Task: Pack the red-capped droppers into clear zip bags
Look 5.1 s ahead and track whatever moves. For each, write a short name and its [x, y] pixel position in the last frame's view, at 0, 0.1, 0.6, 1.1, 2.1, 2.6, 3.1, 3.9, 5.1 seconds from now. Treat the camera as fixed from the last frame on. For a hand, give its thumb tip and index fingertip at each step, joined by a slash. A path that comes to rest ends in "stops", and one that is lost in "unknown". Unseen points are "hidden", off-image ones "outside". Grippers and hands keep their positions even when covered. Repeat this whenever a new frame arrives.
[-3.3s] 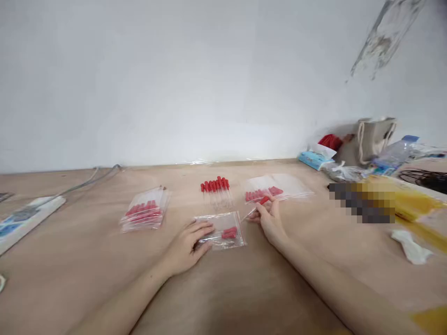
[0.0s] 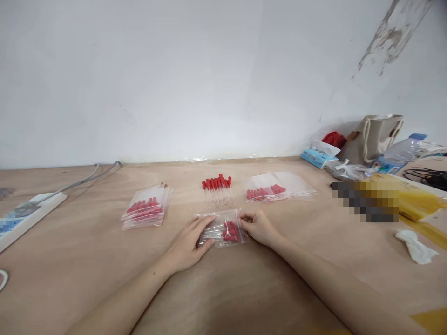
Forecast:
clear zip bag: [221, 229] [222, 228] [223, 228] [223, 228] [223, 228] [223, 226] [223, 228] [227, 232] [248, 192]
red-capped dropper: [230, 188] [230, 188] [230, 188] [235, 183] [237, 213] [225, 219] [222, 220] hidden hidden
left hand: [213, 238]/[217, 217] [213, 238]/[217, 217] [213, 240]/[224, 229] [213, 239]/[223, 228] [213, 239]/[219, 218] [213, 237]/[220, 216] [213, 238]/[222, 221] [213, 241]/[227, 231] [212, 236]/[217, 219]
right hand: [234, 221]/[234, 225] [235, 220]/[232, 228] [237, 195]/[234, 193] [234, 187]/[236, 177] [243, 212]/[245, 210] [236, 213]/[231, 216] [239, 223]/[233, 221] [233, 220]/[238, 224] [291, 191]/[295, 193]

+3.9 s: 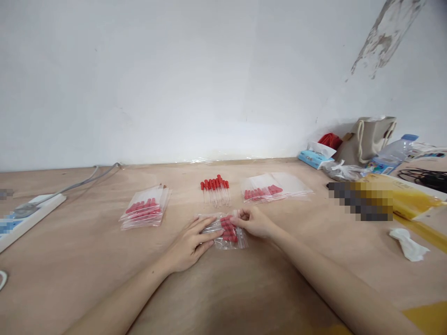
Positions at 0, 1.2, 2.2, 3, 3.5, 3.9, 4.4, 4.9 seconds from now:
clear zip bag: [224, 232] [246, 192] stops
clear zip bag: hidden [290, 184] [294, 184] [215, 231] [216, 233] stops
red-capped dropper: hidden [228, 192] [228, 192] [228, 192] [228, 192] [228, 192] [260, 207] [261, 207]
left hand: [211, 241]/[225, 232] [210, 237]/[215, 219] [210, 237]/[215, 224] [202, 238]/[210, 218] [207, 246]/[216, 232] [207, 246]/[214, 230] stops
right hand: [231, 220]/[235, 225] [289, 192]/[292, 194] [297, 192]/[301, 195] [234, 237]/[229, 237] [231, 191]/[231, 190] [228, 193]/[227, 190] [256, 207]/[270, 189] [257, 206]/[268, 200]

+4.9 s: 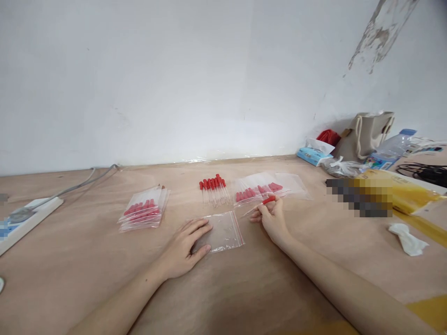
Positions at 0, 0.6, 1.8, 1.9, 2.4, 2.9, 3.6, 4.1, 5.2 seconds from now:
red-capped dropper: [260, 206] [233, 225] [224, 238] [224, 238] [224, 238] [224, 238] hidden hidden hidden
red-capped dropper: [226, 190] [226, 190] [226, 190] [226, 190] [237, 184] [262, 209] [226, 233] hidden hidden
red-capped dropper: hidden hidden hidden hidden hidden [221, 187] [221, 187] [221, 187] [267, 208]
left hand: [207, 246]/[214, 227] [208, 244]/[213, 220] [207, 244]/[216, 235] [207, 245]/[216, 235] [206, 243]/[216, 235] [208, 249]/[217, 231] [208, 249]/[217, 227] [208, 251]/[217, 233] [209, 250]/[217, 234]
right hand: [256, 204]/[267, 197] [242, 226]/[239, 222] [237, 194]/[234, 193] [232, 191]/[231, 189] [236, 192]/[241, 173] [258, 209]/[269, 197] [244, 228]/[237, 229] [230, 192]/[230, 185] [261, 204]/[273, 192]

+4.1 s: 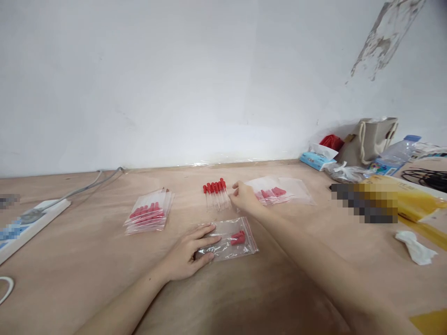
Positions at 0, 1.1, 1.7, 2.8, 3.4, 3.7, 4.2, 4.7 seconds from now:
red-capped dropper: [225, 191] [271, 213] [237, 233] hidden hidden hidden hidden hidden
red-capped dropper: hidden [234, 194] [234, 194] [232, 194] [269, 212] [259, 216] [246, 225] [230, 233]
left hand: [212, 255]/[221, 238] [213, 255]/[221, 238] [213, 255]/[219, 228] [214, 255]/[223, 235] [214, 254]/[223, 236] [213, 255]/[222, 236] [214, 254]/[220, 227] [214, 254]/[220, 227]
right hand: [233, 196]/[233, 189] [265, 210]/[277, 197] [251, 228]/[246, 226] [228, 195]/[228, 185] [266, 210]/[278, 201] [260, 213]/[270, 207] [253, 225]/[254, 223] [249, 229]/[248, 221]

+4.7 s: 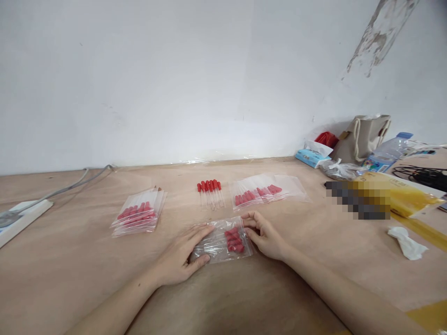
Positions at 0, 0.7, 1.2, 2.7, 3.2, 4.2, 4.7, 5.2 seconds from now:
clear zip bag: [223, 240] [225, 242] [225, 240] [223, 241] [225, 242] [237, 197] stops
clear zip bag: hidden hidden hidden hidden [291, 187] [292, 187] [292, 187] [223, 226]
red-capped dropper: [220, 193] [220, 193] [224, 187] [227, 231] [223, 231] hidden hidden hidden
left hand: [208, 255]/[215, 227] [208, 257]/[217, 235] [209, 256]/[217, 234] [208, 257]/[216, 228] [209, 258]/[217, 230] [206, 250]/[212, 228] [206, 250]/[213, 232] [198, 235]/[201, 215]

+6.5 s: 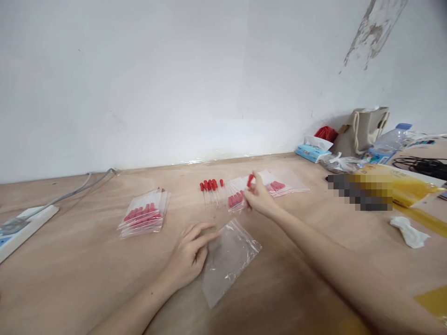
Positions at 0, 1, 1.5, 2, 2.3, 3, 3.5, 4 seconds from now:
clear zip bag: [230, 261] [231, 247] [228, 245] [228, 245] [235, 246] [234, 240] [229, 243] [229, 243]
red-capped dropper: [249, 189] [264, 216] [245, 239] [244, 240] [244, 241] [236, 247] stops
left hand: [206, 244]/[222, 237] [225, 262]/[229, 235] [224, 261]/[229, 233] [224, 260]/[232, 236] [220, 261]/[227, 241] [219, 256]/[225, 239] stops
right hand: [242, 192]/[248, 174] [263, 211]/[270, 203] [255, 238]/[256, 234] [254, 241]/[255, 239] [255, 241]/[253, 238] [246, 200]/[243, 201] [221, 186]/[219, 185] [227, 184]/[229, 180]

